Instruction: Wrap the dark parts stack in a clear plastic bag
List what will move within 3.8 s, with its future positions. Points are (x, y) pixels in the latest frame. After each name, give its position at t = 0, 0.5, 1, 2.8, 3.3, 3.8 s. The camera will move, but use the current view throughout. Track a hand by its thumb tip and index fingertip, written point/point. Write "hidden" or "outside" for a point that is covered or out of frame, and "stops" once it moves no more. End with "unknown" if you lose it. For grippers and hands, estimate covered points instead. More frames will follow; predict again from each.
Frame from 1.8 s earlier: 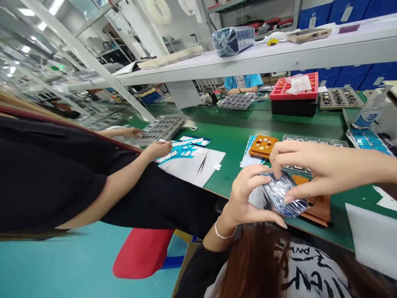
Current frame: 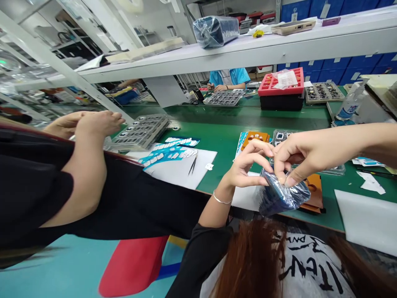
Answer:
dark parts stack in clear plastic bag: (282, 194) (280, 189) (273, 186) (251, 171) (259, 162) (268, 154)
left hand: (267, 187)/(269, 174) (265, 171)/(267, 170) (283, 207)/(260, 162) unknown
right hand: (282, 188)/(284, 188) (280, 179)/(284, 177) (261, 177)/(266, 173) (260, 196)/(249, 162) (264, 204)/(256, 172) (250, 173)/(276, 134)

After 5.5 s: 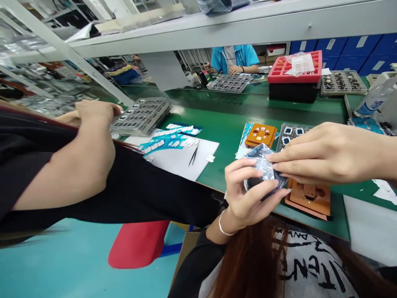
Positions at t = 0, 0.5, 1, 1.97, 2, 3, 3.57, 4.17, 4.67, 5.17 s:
left hand: (285, 189)/(275, 187) (279, 193)/(277, 194) (276, 194)/(277, 198) (274, 192)/(284, 190) (273, 193)/(284, 190) (276, 188)/(288, 192) (280, 187)/(278, 187) (274, 182)/(275, 181) (271, 188)/(275, 184) (282, 183)/(280, 179)

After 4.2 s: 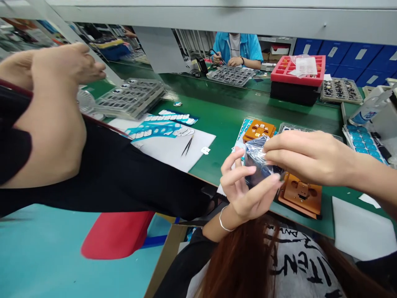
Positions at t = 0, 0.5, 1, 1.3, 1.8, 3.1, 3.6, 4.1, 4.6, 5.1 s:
dark parts stack in clear plastic bag: (261, 162) (259, 166) (257, 166) (253, 173) (254, 171) (249, 168) (256, 170) (257, 170) (256, 170) (250, 171)
left hand: (274, 179)/(276, 178) (272, 184)/(276, 180) (280, 181)/(280, 176) (278, 178)/(284, 176) (278, 176)/(284, 173) (270, 176)/(277, 171) (275, 175)/(285, 173) (281, 177)/(287, 174) (276, 176)/(283, 174) (269, 181)/(277, 181)
right hand: (276, 157)/(266, 163) (279, 181)/(271, 174) (274, 164)/(265, 165) (273, 165)/(266, 173) (277, 166)/(269, 166) (255, 152)/(273, 155) (259, 163)/(276, 166) (274, 159)/(280, 164) (261, 144)/(262, 149) (275, 130)/(267, 141)

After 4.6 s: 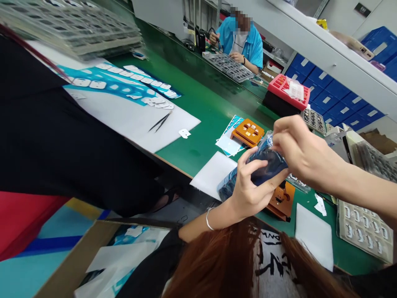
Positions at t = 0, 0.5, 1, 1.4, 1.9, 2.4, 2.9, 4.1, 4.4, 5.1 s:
dark parts stack in clear plastic bag: (259, 166) (259, 165) (259, 164) (257, 164) (257, 163) (253, 165) (254, 166) (255, 175) (256, 171) (271, 176)
left hand: (271, 176)/(285, 174) (266, 179)/(281, 179) (266, 183)/(281, 180) (266, 182)/(284, 175) (266, 181)/(284, 175) (264, 185)/(280, 179) (263, 186)/(282, 182) (266, 188)/(290, 188) (264, 184)/(288, 183) (278, 196)/(283, 177)
right hand: (278, 141)/(273, 147) (304, 131)/(295, 138) (286, 167)/(281, 155) (284, 163)/(273, 161) (281, 160)/(277, 164) (279, 168)/(273, 167) (282, 167)/(265, 169) (274, 160)/(282, 166) (279, 154)/(282, 163) (310, 140)/(297, 140)

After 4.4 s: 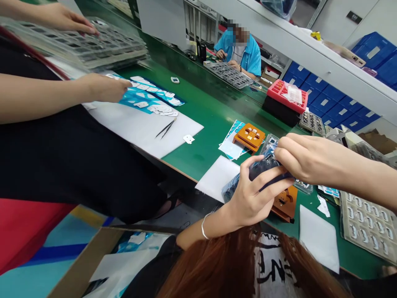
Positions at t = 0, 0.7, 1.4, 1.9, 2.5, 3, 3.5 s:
dark parts stack in clear plastic bag: (261, 172) (274, 176) (287, 178) (283, 178) (284, 182) (288, 182) (282, 184)
left hand: (268, 185)/(291, 182) (282, 195)/(286, 177) (286, 189)/(280, 198) (269, 175)/(276, 183) (283, 210)/(289, 174) (282, 193)/(262, 162) (285, 156)/(269, 156)
right hand: (281, 156)/(284, 164) (310, 142)/(298, 142) (303, 146)/(305, 150) (295, 165)/(286, 149) (284, 145)/(278, 152) (293, 143)/(286, 140) (315, 140)/(299, 145)

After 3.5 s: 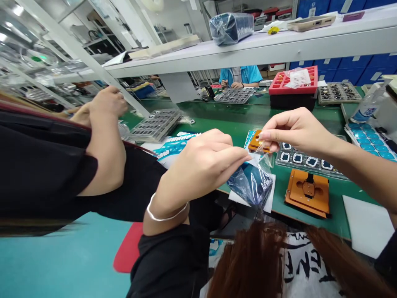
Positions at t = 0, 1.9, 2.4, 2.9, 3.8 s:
dark parts stack in clear plastic bag: (251, 182) (242, 186) (230, 219) (237, 189) (262, 170)
left hand: (248, 158)/(244, 161) (245, 159)/(236, 155) (245, 201)/(232, 186) (240, 159)/(232, 150) (276, 205)/(276, 209)

